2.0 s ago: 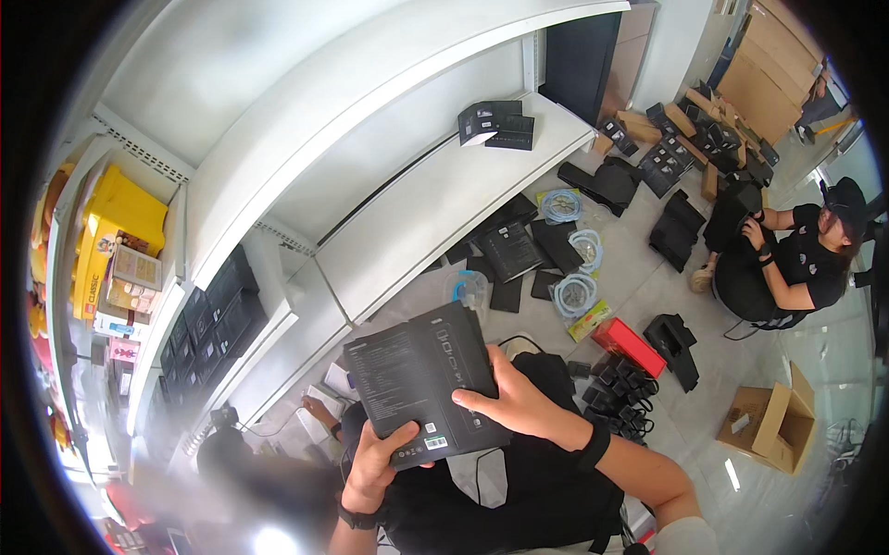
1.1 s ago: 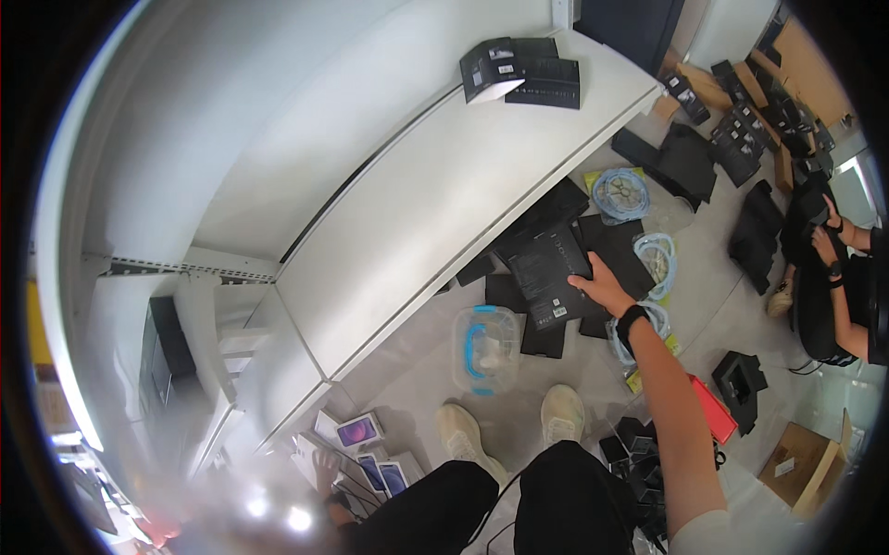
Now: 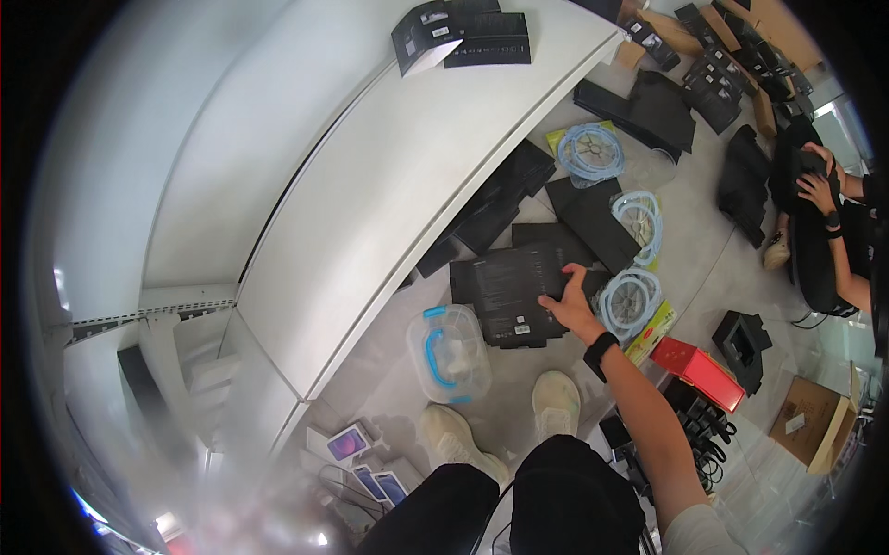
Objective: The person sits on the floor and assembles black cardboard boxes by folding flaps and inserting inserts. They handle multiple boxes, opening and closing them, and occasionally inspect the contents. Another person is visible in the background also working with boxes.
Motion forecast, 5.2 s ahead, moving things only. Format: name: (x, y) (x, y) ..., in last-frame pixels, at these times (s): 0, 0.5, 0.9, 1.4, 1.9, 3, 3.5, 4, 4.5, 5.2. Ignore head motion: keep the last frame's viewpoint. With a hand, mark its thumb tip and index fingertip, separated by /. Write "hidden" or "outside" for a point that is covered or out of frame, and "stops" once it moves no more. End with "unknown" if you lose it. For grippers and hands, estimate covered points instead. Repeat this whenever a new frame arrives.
stack of flattened black printed box sleeves: hidden hidden hidden hidden (426, 420) (435, 408) (439, 407) (442, 406) (445, 408) (429, 428)
flattened black printed box sleeve: (521, 294) (531, 329) (531, 364) (394, 496) hidden hidden hidden hidden hidden hidden
flat black cardboard insert: hidden hidden (514, 320) (514, 320) (514, 321) (538, 346) (550, 355) (544, 323) (537, 324) (503, 347)
left hand: outside/(364, 535) outside/(355, 526) outside/(344, 520) outside/(314, 496) (413, 456)/(409, 428) (429, 445)/(422, 419) (431, 444)/(424, 416) (435, 445)/(427, 417) (438, 445)/(430, 417) (422, 467)/(411, 438)
right hand: (540, 298)/(564, 267) (556, 329)/(568, 297) (555, 374)/(568, 354) (448, 478)/(435, 425) (530, 326)/(559, 299) (563, 371)/(568, 373) (577, 378)/(580, 380) (566, 372)/(564, 354) (539, 336)/(568, 310) (466, 291)/(449, 269)

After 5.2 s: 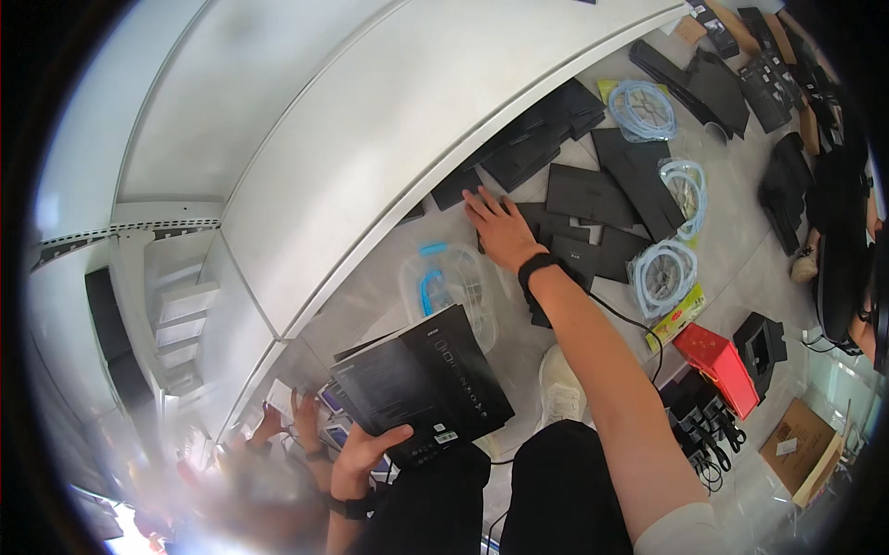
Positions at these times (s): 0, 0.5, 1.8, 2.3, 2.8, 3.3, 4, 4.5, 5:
stack of flattened black printed box sleeves: (422, 386) (432, 382) (641, 223) (672, 242) (664, 258) (652, 266) (644, 266) stops
black box sleeve with product picture: outside outside outside outside outside (546, 41) stops
flattened black printed box sleeve: outside outside outside outside outside outside (565, 12) (586, 39) (586, 28)
left hand: (408, 432)/(399, 395) (415, 428)/(409, 392) (458, 45)/(450, 36) outside (542, 41)/(538, 21) outside (520, 2)/outside (544, 26)/outside (549, 15)/outside
right hand: (485, 232)/(468, 204) (519, 206)/(512, 166) (671, 243)/(668, 222) (691, 272)/(698, 256) (679, 282)/(686, 269) (666, 290)/(675, 276) (656, 290)/(666, 273) (653, 281)/(665, 261) (654, 281)/(666, 262)

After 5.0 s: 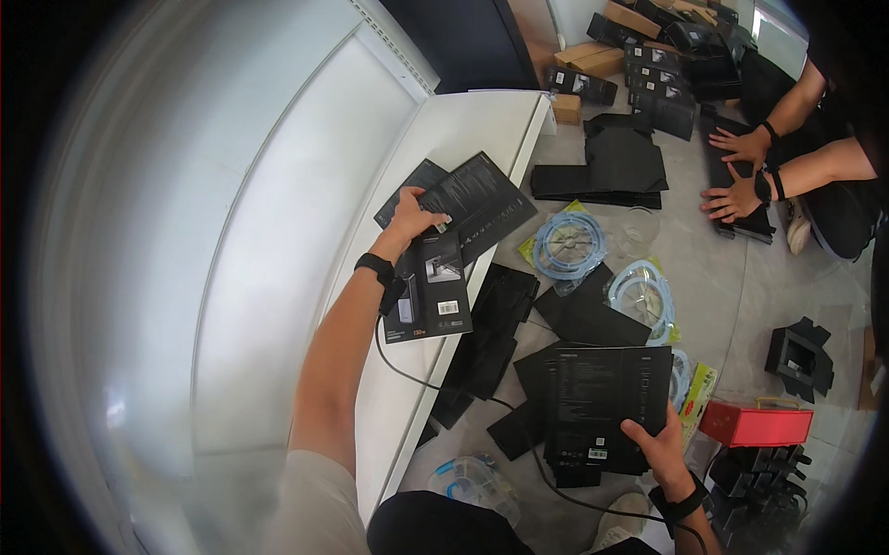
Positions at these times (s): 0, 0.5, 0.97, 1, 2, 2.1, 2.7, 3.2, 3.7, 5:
stack of flattened black printed box sleeves: (608, 409) (607, 402) (577, 414) (574, 415) (537, 353) (563, 366) (551, 359) (522, 379) (430, 297) (415, 209)
flattened black printed box sleeve: (478, 207) (365, 150) (417, 293) (420, 292) hidden hidden hidden hidden hidden hidden
left hand: (445, 216)/(421, 192) (335, 191)/(332, 185) (381, 322)/(354, 310) (380, 323)/(352, 310) (489, 382)/(485, 359) (508, 392)/(501, 364) (535, 366)/(499, 338) (500, 387)/(481, 352) (404, 305)/(397, 294) (390, 199)/(391, 202)
right hand: (624, 423)/(637, 391) (625, 418)/(638, 390) (615, 440)/(613, 425) (613, 442)/(611, 428) (567, 370)/(569, 347) (580, 376)/(590, 351) (559, 368)/(588, 344) (539, 387)/(578, 347) (554, 392)/(565, 365) (590, 406)/(593, 397)

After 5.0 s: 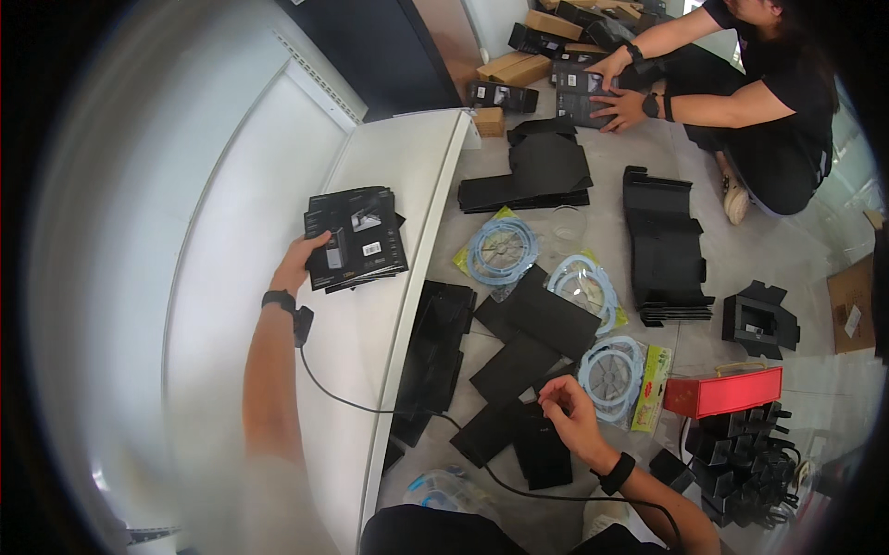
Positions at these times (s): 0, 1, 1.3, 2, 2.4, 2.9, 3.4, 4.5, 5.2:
stack of flattened black printed box sleeves: (354, 239) (360, 291) (412, 325) (495, 394) (503, 413) (510, 401) (517, 354) (507, 369) (507, 370)
clear plastic container with blue handle: (449, 493) (449, 493) (449, 493) (449, 493) (449, 493) (449, 493) (433, 524) (401, 523) (401, 523)
plain black folding box with flaps: hidden hidden hidden hidden hidden hidden (410, 424) (410, 424) (402, 455)
left hand: (330, 232)/(332, 234) (327, 294)/(331, 285) (373, 344)/(371, 321) (476, 426)/(471, 397) (489, 426)/(482, 400) (488, 423)/(479, 406) (464, 507)/(458, 509) (399, 460)/(383, 452) (412, 481)/(394, 472)
right hand: (545, 403)/(546, 394) (562, 390)/(562, 384) (542, 400)/(546, 364) (534, 419)/(536, 382) (537, 418)/(535, 396) (534, 411)/(536, 394) (536, 391)/(537, 371) (525, 405)/(528, 380) (527, 406)/(530, 383)

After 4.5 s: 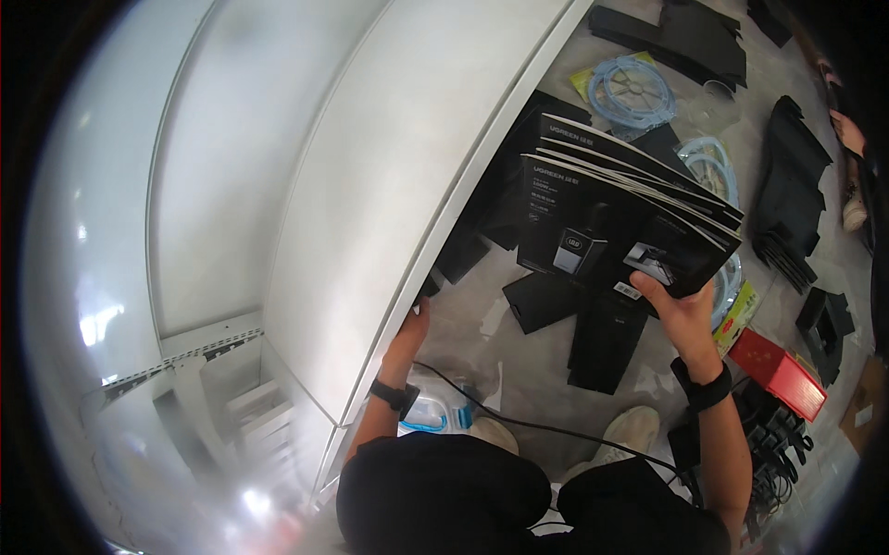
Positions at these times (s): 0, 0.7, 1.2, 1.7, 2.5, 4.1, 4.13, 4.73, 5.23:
stack of flattened black printed box sleeves: (625, 222) (625, 222) (623, 229) (622, 238) (616, 251) (576, 310) (572, 312) (564, 316) (560, 325)
plain black folding box with flaps: (460, 255) (435, 293) (438, 298) (449, 324) (493, 349) (400, 362) (396, 363) (422, 338) (440, 336)
left hand: (425, 296)/(407, 283) (432, 325)/(414, 310) (436, 302)/(424, 291) (446, 357)/(438, 334) (476, 367)/(474, 352) (406, 384)/(415, 360) (402, 380)/(417, 361) (408, 360)/(423, 345) (429, 367)/(433, 344)
right hand: (633, 278)/(646, 247) (634, 281)/(646, 252) (632, 285)/(644, 256) (633, 290)/(643, 263) (628, 298)/(635, 274) (601, 332)/(604, 309) (597, 335)/(599, 311) (587, 340)/(586, 315) (581, 349)/(583, 326)

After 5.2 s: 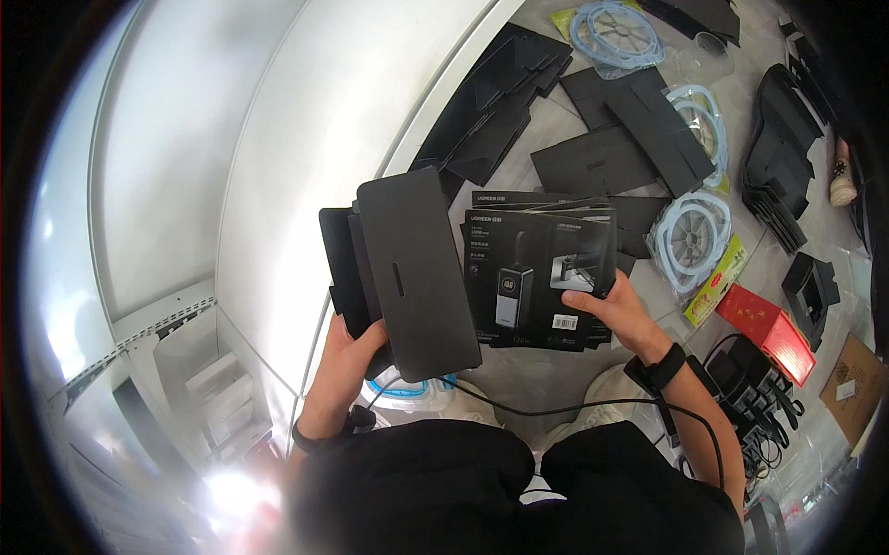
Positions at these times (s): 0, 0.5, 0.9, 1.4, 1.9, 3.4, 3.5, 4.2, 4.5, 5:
stack of flattened black printed box sleeves: (539, 272) (527, 279) (523, 286) (524, 285) (527, 253) stops
plain black folding box with flaps: (403, 276) (418, 278) (414, 283) (423, 278) (485, 274) (603, 238) (603, 238) (603, 238) (603, 238) (614, 251)
left hand: (392, 319)/(395, 293) (416, 321)/(405, 289) (403, 317)/(391, 283) (411, 309)/(400, 276) (470, 319)/(458, 277) (507, 317)/(439, 248) (505, 317)/(436, 250) (511, 394)/(451, 265) (504, 383)/(464, 266) (496, 389)/(474, 275)
right hand: (565, 297)/(565, 273) (550, 304)/(553, 277) (545, 309)/(578, 268) (552, 315)/(594, 251) (502, 329)/(548, 227) (577, 314)/(578, 267) (564, 316)/(564, 272) (495, 381)/(522, 267) (496, 386)/(531, 261) (612, 259)/(642, 208)

